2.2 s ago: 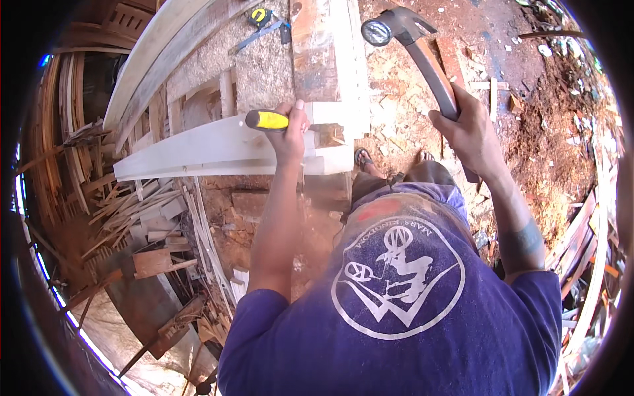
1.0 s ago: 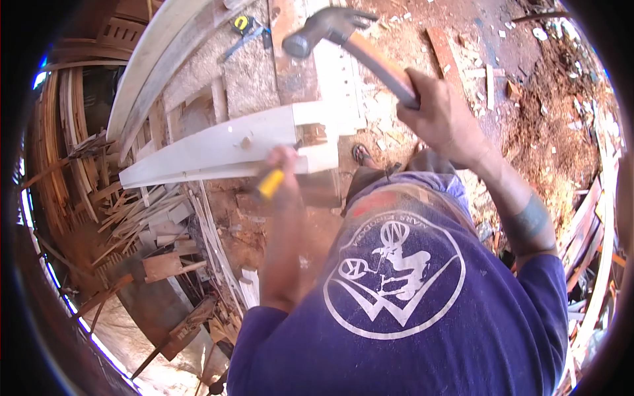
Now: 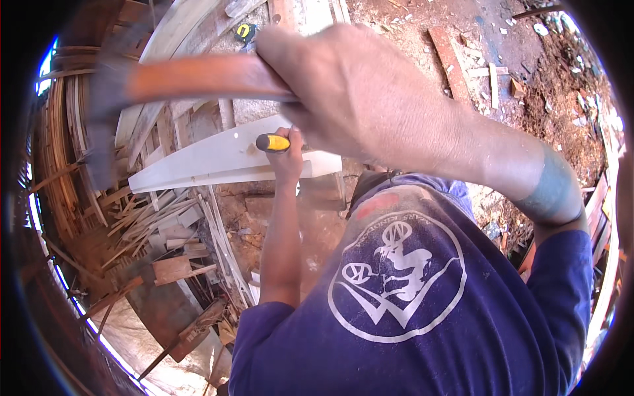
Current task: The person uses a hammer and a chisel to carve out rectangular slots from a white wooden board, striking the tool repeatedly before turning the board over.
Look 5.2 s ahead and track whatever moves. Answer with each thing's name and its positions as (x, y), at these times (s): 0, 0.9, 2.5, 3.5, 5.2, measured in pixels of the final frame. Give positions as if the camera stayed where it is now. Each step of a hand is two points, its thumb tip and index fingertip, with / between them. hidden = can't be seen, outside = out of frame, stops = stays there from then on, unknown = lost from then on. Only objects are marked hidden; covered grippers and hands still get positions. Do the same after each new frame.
claw hammer: (203, 79) (401, 58) (461, 103) (492, 174) (529, 169)
yellow-handled chisel: (281, 144) (272, 122) (290, 174) (397, 125) (385, 119)
left hand: (296, 129)/(296, 138) (287, 104)/(285, 122) (299, 146)/(304, 150) (398, 132)/(397, 118) (385, 123)/(380, 117)
right hand: (314, 102)/(309, 82) (430, 102)/(433, 96) (472, 136)/(473, 128) (476, 188)/(479, 193) (508, 176)/(508, 179)

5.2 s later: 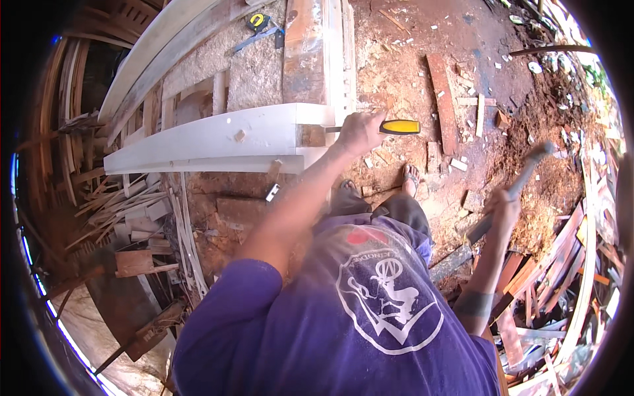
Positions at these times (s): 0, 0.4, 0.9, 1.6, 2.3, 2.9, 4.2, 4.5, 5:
claw hammer: (517, 184) (509, 179) (511, 191) (487, 194) (524, 202) (464, 193) (485, 198) (527, 215) (530, 226)
yellow-handled chisel: (384, 127) (374, 125) (392, 153) (395, 138) (386, 138) (384, 138) (393, 149) stops
left hand: (383, 130)/(380, 124) (373, 131)/(370, 122) (389, 155)/(393, 150) (393, 142)/(391, 136) (383, 146)/(382, 137) (377, 142)/(376, 137) (394, 152)/(397, 146) stops
right hand: (497, 190)/(497, 193) (486, 194)/(486, 193) (490, 200)/(492, 202) (466, 198)/(463, 201) (497, 204)/(497, 204) (439, 204)/(440, 205) (467, 210)/(469, 213) (502, 211)/(504, 212) (508, 218)/(504, 217)

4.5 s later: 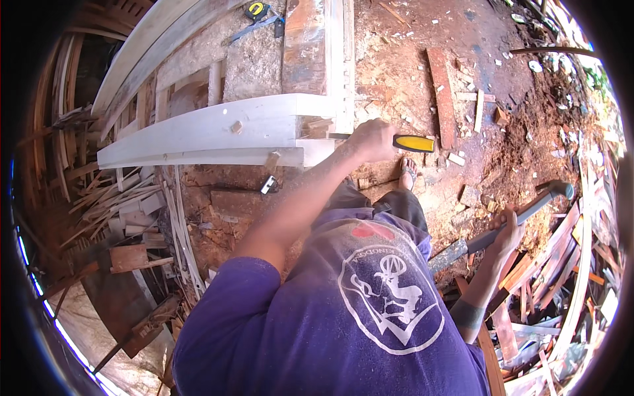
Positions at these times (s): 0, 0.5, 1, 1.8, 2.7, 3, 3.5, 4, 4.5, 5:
claw hammer: (527, 212) (530, 223) (521, 237) (518, 222) (516, 225) (460, 199) (471, 190) (490, 181) (495, 149) (447, 127)
yellow-handled chisel: (396, 142) (397, 141) (396, 139) (388, 136) (386, 134) (381, 132) (380, 132) (382, 132) (261, 124) (276, 133)
left hand: (391, 145)/(395, 141) (390, 145)/(393, 142) (388, 145)/(389, 140) (379, 142)/(382, 138) (374, 141)/(375, 136) (373, 134)/(371, 130) (376, 136)/(375, 132) (382, 136)/(384, 129) (274, 114)/(267, 117) (304, 123)/(298, 136)
right hand: (502, 207)/(505, 208) (508, 214)/(504, 213) (492, 218)/(490, 217) (488, 213)/(488, 210) (485, 212)/(484, 213) (445, 214)/(449, 217) (452, 205)/(457, 204) (478, 194)/(478, 196) (484, 164)/(487, 169) (454, 149)/(458, 145)

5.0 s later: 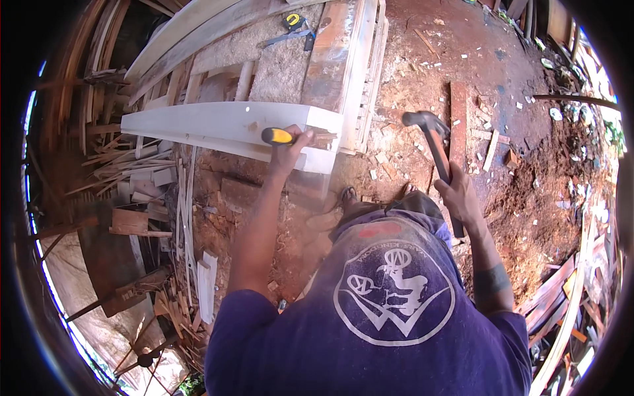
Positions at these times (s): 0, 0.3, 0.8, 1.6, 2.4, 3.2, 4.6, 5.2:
claw hammer: (439, 158) (373, 99) (321, 128) (318, 121) (438, 134) (316, 129) (452, 137) (444, 146)
yellow-handled chisel: (286, 138) (291, 130) (294, 130) (293, 128) (281, 124) hidden (285, 151) (282, 134)
left hand: (312, 134)/(305, 144) (311, 136)/(303, 144) (311, 131)/(309, 132) (312, 129)/(308, 138) (300, 114)/(296, 125) (306, 115)/(303, 123) (304, 129)/(299, 142) (299, 122)/(295, 132)
right hand: (441, 180)/(447, 177) (402, 145)/(408, 132) (349, 157)/(357, 142) (353, 142)/(358, 125) (436, 166)/(440, 166) (353, 137)/(356, 126) (448, 172)/(452, 173) (441, 180)/(446, 178)

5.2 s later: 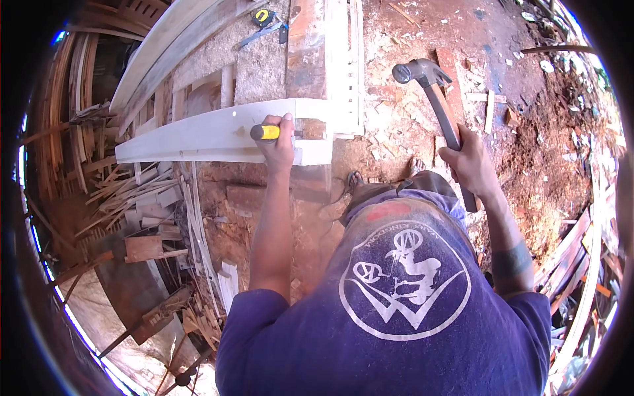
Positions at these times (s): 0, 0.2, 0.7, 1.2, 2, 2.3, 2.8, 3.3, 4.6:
claw hammer: (442, 114) (412, 90) (266, 83) (308, 119) (443, 125) (429, 116) (408, 109) (305, 113) (417, 107)
yellow-handled chisel: (272, 132) (275, 129) (277, 127) (281, 126) (283, 133) (279, 97) (273, 133) (275, 134) (311, 120)
left hand: (287, 116)/(285, 127) (289, 114)/(287, 126) (292, 111)/(290, 123) (293, 114)/(292, 117) (297, 116)/(293, 130) (297, 94)/(294, 104) (287, 115)/(285, 125) (293, 122)/(287, 116) (318, 107)/(311, 115)
right hand: (446, 150)/(450, 147) (433, 133)/(437, 126) (336, 115)/(334, 96) (352, 132)/(349, 118) (449, 157)/(454, 155) (436, 150)/(442, 149) (425, 141)/(429, 139) (353, 123)/(352, 113) (429, 147)/(435, 141)

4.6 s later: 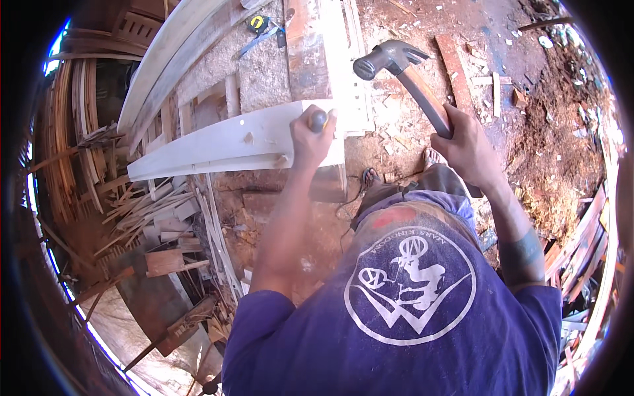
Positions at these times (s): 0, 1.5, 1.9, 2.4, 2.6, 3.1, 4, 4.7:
claw hammer: (421, 96) (442, 96) (452, 116) (493, 143) (491, 140) (447, 164) (435, 158) (503, 167)
yellow-handled chisel: (317, 122) (281, 132) (331, 125) (388, 138) (389, 136) (394, 127) (385, 128) (379, 119)
left hand: (322, 108)/(317, 117) (293, 114)/(292, 125) (346, 122)/(338, 128) (390, 139)/(387, 131) (389, 135)/(388, 130) (390, 131)/(391, 123) (384, 130)/(383, 123) (376, 121)/(375, 113)
right hand: (439, 135)/(444, 128) (449, 130)/(455, 127) (456, 145)/(462, 140) (485, 165)/(488, 167) (483, 164)/(486, 165) (446, 187)/(448, 186) (434, 186)/(435, 183) (470, 170)/(470, 173)

